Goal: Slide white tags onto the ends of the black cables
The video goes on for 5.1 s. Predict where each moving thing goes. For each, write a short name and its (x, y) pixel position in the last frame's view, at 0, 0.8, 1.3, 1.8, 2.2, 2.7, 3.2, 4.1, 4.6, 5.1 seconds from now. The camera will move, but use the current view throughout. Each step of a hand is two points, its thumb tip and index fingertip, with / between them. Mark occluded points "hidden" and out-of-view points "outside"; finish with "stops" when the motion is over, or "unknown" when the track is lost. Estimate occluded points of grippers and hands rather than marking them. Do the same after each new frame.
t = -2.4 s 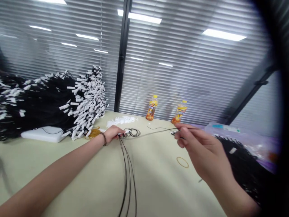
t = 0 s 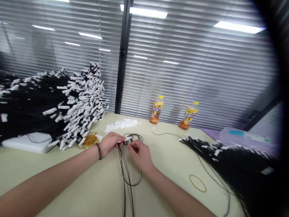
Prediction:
small bunch of black cables with white tags: (126, 142) (130, 143) (130, 141) (129, 141) (130, 143) (130, 142) (130, 139) (140, 165) (130, 155) (129, 150)
left hand: (126, 138)/(125, 143) (130, 140)/(125, 147) (129, 141)/(127, 148) (129, 140)/(126, 147) (130, 140)/(125, 148) (130, 141)/(127, 149) (129, 137)/(127, 146) (138, 170)/(133, 175) (131, 155)/(127, 160) (129, 149)/(128, 153)
right hand: (131, 146)/(130, 148) (132, 147)/(133, 149) (132, 148)/(133, 148) (132, 147)/(132, 148) (132, 147)/(131, 148) (133, 148)/(131, 150) (130, 144)/(129, 146) (150, 154)/(141, 153) (137, 147)/(133, 143) (123, 159)/(123, 163)

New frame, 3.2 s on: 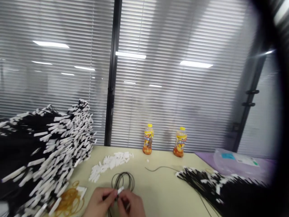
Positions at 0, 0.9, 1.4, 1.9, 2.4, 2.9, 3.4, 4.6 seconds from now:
small bunch of black cables with white tags: (120, 190) outside outside (117, 213) (117, 210) stops
left hand: (118, 189)/(117, 202) outside outside (118, 211)/(117, 216) (117, 205)/(116, 210) (116, 203)/(117, 205) (116, 203)/(116, 208) (116, 199)/(116, 206)
right hand: (120, 199)/(118, 202) outside (128, 206)/(123, 199) outside outside outside outside (172, 166)/(164, 161)

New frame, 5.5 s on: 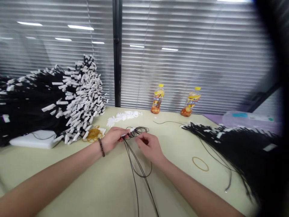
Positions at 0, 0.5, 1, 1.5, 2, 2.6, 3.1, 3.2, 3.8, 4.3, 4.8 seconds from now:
small bunch of black cables with white tags: (131, 134) (132, 135) (130, 133) (131, 134) (133, 135) (133, 135) (133, 136) (133, 135) (134, 137) (133, 136) (124, 118)
left hand: (131, 131)/(131, 134) (131, 131)/(132, 134) (131, 130)/(132, 133) (131, 131)/(132, 134) (132, 132)/(133, 136) (132, 132)/(134, 136) (132, 132)/(133, 137) (132, 133)/(133, 138) (134, 135)/(135, 142) (131, 134)/(132, 141) (119, 113)/(122, 117)
right hand: (139, 138)/(138, 142) (137, 142)/(137, 145) (138, 140)/(137, 143) (137, 140)/(136, 144) (137, 141)/(135, 144) (137, 140)/(134, 144) (138, 139)/(134, 143) (138, 140)/(134, 144) (137, 141)/(134, 146) (134, 141)/(132, 146) (137, 145)/(134, 145)

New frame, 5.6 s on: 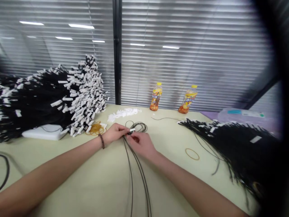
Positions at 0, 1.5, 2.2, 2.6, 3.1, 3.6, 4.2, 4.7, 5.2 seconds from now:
small bunch of black cables with white tags: (131, 131) (130, 130) (129, 127) (126, 124) (134, 126) (134, 126) (134, 129) (134, 130) (127, 120)
left hand: (130, 130)/(130, 135) (129, 127)/(129, 132) (128, 125)/(129, 129) (127, 118)/(127, 121) (135, 119)/(134, 124) (134, 119)/(134, 125) (135, 126)/(132, 136) (135, 129)/(132, 138) (125, 116)/(127, 121)
right hand: (131, 136)/(133, 141) (137, 131)/(133, 132) (182, 94)/(180, 89) (165, 108)/(162, 108) (141, 127)/(139, 131) (141, 127)/(139, 131) (137, 134)/(135, 137) (136, 137)/(134, 140) (138, 135)/(136, 140)

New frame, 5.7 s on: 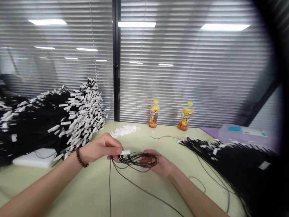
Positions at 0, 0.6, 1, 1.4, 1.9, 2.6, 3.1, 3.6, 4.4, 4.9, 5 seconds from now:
small bunch of black cables with white tags: (127, 159) (137, 186) (129, 157) (128, 155) (127, 153) (126, 153) (119, 153) (124, 150) (130, 155) stops
left hand: (123, 149)/(121, 157) (132, 184)/(132, 190) (128, 157)/(126, 161) (126, 154)/(127, 155) (125, 152)/(126, 152) (124, 152)/(125, 152) (121, 146)/(122, 149) (121, 148)/(123, 149) (129, 151)/(130, 155) stops
right hand: (147, 163)/(144, 159) (145, 151)/(137, 148) (136, 159)/(138, 157) (127, 178)/(130, 178) (129, 174)/(130, 177) (128, 176)/(128, 178) outside unknown

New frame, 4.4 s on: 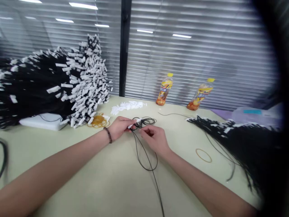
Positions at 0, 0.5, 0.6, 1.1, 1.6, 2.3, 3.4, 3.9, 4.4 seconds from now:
small bunch of black cables with white tags: (138, 125) (138, 125) (137, 124) (138, 123) (139, 125) (141, 125) (144, 146) (140, 134) (136, 124)
left hand: (137, 121)/(137, 125) (137, 121)/(137, 125) (137, 121)/(137, 125) (137, 121)/(138, 126) (138, 121)/(139, 129) (141, 122)/(142, 129) (137, 141)/(137, 144) (136, 132)/(137, 136) (133, 122)/(132, 126)
right hand: (141, 131)/(140, 134) (140, 131)/(139, 134) (140, 130)/(139, 134) (141, 130)/(139, 133) (142, 130)/(140, 133) (144, 130)/(142, 133) (158, 118)/(147, 118) unknown

